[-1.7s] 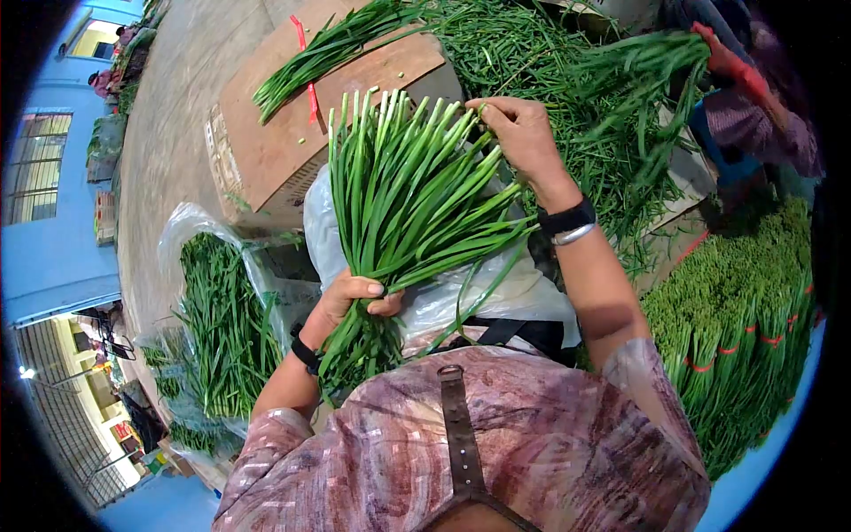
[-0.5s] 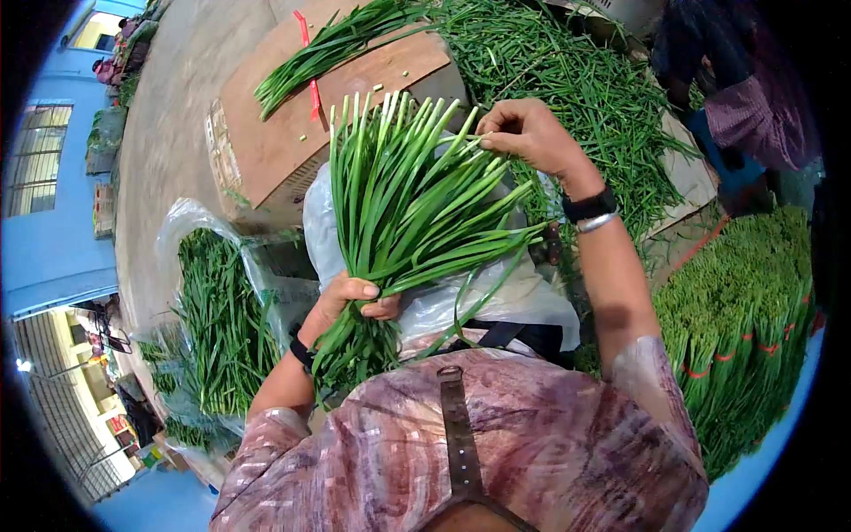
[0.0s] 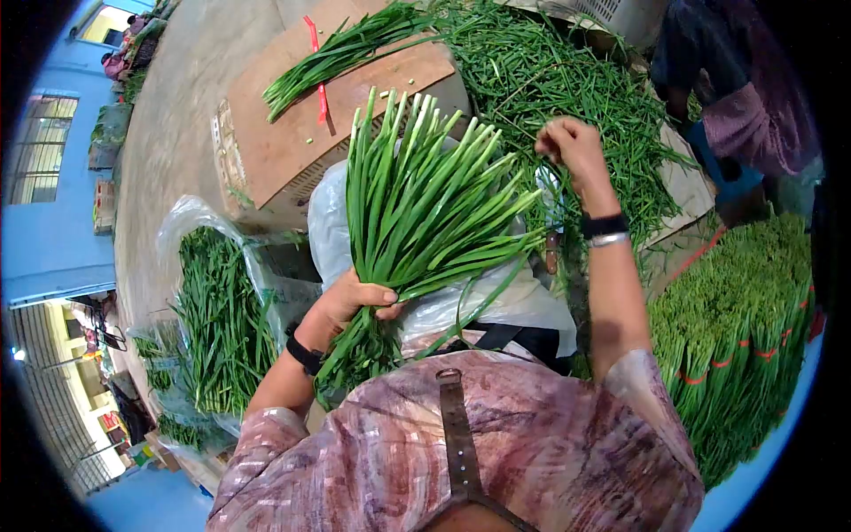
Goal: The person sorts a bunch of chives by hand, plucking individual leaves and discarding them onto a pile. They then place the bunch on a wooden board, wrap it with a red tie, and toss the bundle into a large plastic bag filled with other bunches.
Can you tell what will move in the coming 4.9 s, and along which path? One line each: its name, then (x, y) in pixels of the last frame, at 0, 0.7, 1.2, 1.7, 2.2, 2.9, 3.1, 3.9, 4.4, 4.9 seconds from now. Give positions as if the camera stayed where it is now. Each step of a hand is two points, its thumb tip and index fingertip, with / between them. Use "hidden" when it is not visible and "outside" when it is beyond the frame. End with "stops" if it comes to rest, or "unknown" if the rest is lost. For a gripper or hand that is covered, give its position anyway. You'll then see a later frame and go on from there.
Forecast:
large bunch of chives: (406, 226) (380, 188) (372, 227) (368, 232) (371, 232) (362, 234) (358, 231) (366, 235) (369, 238) (369, 242)
left hand: (395, 297)/(411, 272) (319, 216)/(349, 189) (326, 254)/(350, 223) (314, 252)/(324, 221) (323, 252)/(342, 220) (324, 254)/(338, 221) (322, 250)/(322, 211) (329, 255)/(341, 223) stops
right hand: (544, 126)/(537, 131) (545, 162)/(524, 127) (479, 248)/(470, 214) (473, 264)/(464, 233) (452, 187)/(451, 183) (436, 171)/(450, 165) (436, 183)/(440, 174) (441, 180)/(452, 172) (568, 133)/(576, 124) (452, 265)/(446, 249)

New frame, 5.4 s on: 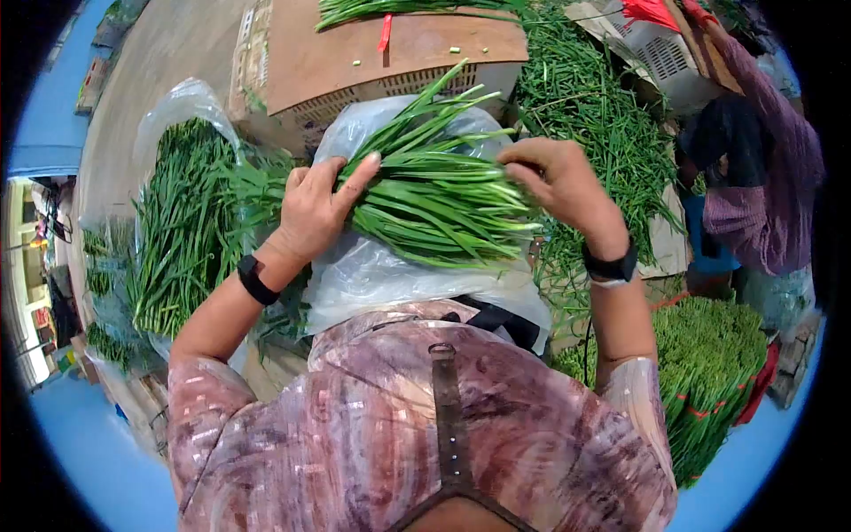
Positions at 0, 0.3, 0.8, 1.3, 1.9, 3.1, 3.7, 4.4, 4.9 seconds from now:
right hand: (511, 169)/(504, 154) (530, 154)/(531, 144) (507, 156)/(508, 155) (563, 164)/(560, 163) (499, 268)/(498, 246) (471, 183)/(489, 177) (514, 127)/(523, 126) (498, 130)/(503, 124) (589, 125)/(605, 127)

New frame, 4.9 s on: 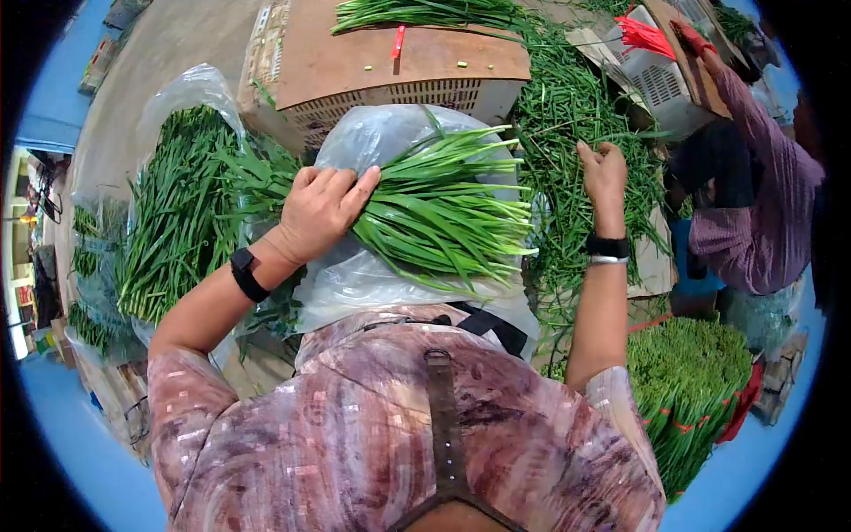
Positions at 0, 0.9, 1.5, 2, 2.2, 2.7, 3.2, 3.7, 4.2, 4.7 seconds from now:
large bunch of chives: (406, 203) (382, 182) (386, 110) (439, 30) (463, 75) (459, 72) (460, 62) (462, 60) outside outside
left hand: (354, 203)/(378, 169) (365, 169)/(400, 135) (389, 113)/(391, 107) (426, 24)/(445, 17) (450, 12)/(501, 6) outside (482, 124)/(479, 137) (498, 91)/(501, 96) (472, 18)/outside (471, 15)/(476, 0)
right hand: (584, 143)/(598, 146) (452, 264)/(483, 155) (436, 239)/(483, 150) (483, 154)/(479, 104) (482, 122)/(468, 111) (493, 127)/(465, 127) (505, 112)/(476, 119) (477, 141)/(476, 118) (443, 21)/outside (458, 29)/(464, 21)

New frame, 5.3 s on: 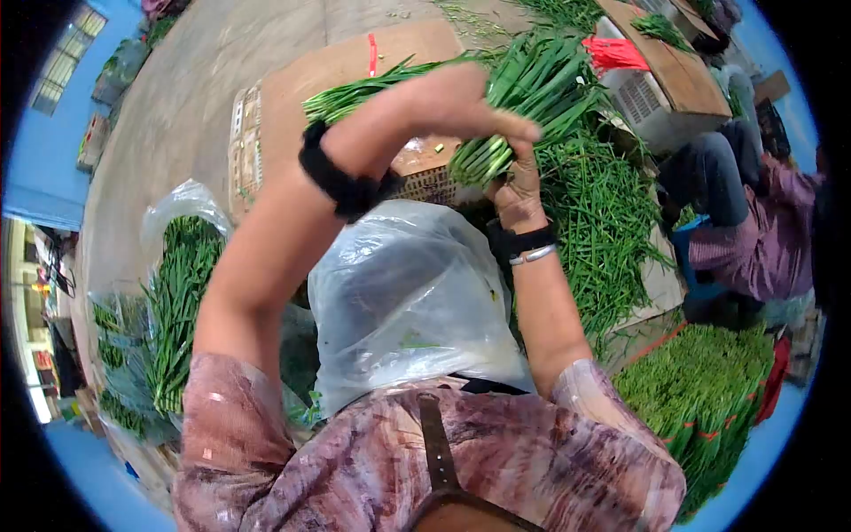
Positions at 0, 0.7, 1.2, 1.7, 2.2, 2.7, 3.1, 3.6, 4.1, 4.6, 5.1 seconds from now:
large bunch of chives: (525, 104) (570, 135) (595, 153) (599, 161) (593, 166) (596, 168) (599, 175) (611, 177) (614, 182) (621, 190) (620, 187)
left hand: (531, 147)/(496, 108) (514, 200)/(520, 187) (520, 219)/(532, 202) (532, 213)/(534, 211) (501, 214)/(510, 194) (536, 223)/(549, 208) (522, 231)/(530, 225) (527, 212)/(513, 210) (552, 222)/(529, 228) (518, 229)/(516, 237) (546, 248)/(546, 159)
right hand: (509, 125)/(481, 113) (521, 154)/(517, 157) (546, 159)/(541, 157) (546, 167)/(547, 164) (555, 168)/(551, 164) (558, 172)/(556, 169) (553, 177)/(551, 177) (567, 177)/(568, 174) (574, 178)/(573, 177) (590, 184)/(590, 179) (569, 195)/(567, 187)

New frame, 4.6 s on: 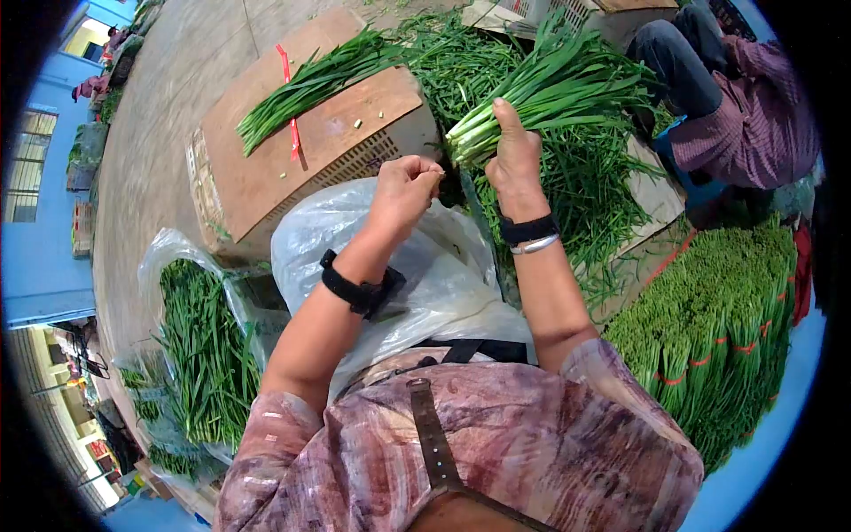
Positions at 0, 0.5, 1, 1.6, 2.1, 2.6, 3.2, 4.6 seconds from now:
large bunch of chives: (539, 96) (538, 94) (527, 130) (526, 140) (522, 154) (532, 155) (506, 239) (352, 261)
left hand: (439, 172)/(440, 181) (476, 182)/(443, 93) (461, 214)/(444, 136) (464, 209)/(446, 160) (447, 210)/(439, 175) (457, 209)/(453, 190) (487, 283)/(486, 285) (307, 330)/(314, 324)
right hand: (498, 100)/(502, 97) (484, 121)/(485, 115) (463, 162)/(468, 150) (452, 183)/(454, 164) (458, 190)/(452, 169) (471, 183)/(466, 174) (599, 256)/(601, 238) (354, 264)/(322, 242)

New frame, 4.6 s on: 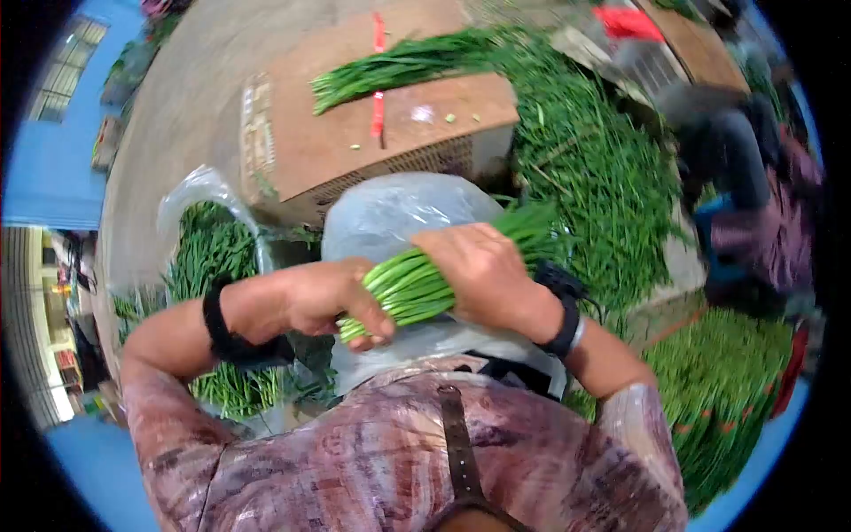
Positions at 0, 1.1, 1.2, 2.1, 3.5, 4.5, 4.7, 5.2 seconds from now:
large bunch of chives: (452, 269) (362, 30) (377, 45) (373, 53) (391, 50) (397, 50) (394, 52) (388, 61)
small bunch of chives: (396, 68) (396, 68) (396, 68) (396, 67) (411, 60) stops
left hand: (393, 332)/(396, 325) (356, 92)/(363, 94) (358, 91)/(366, 92) (356, 88)/(363, 91) (374, 81)/(348, 20) (379, 119)/(372, 105) (386, 130)/(379, 113) (216, 183)/(218, 168)
right hand: (443, 270)/(421, 239) (350, 45)/(341, 36) (359, 58)/(349, 47) (370, 80)/(329, 47) (388, 75)/(360, 46) (382, 78)/(365, 42) (387, 78)/(363, 45) (384, 61)/(333, 26)

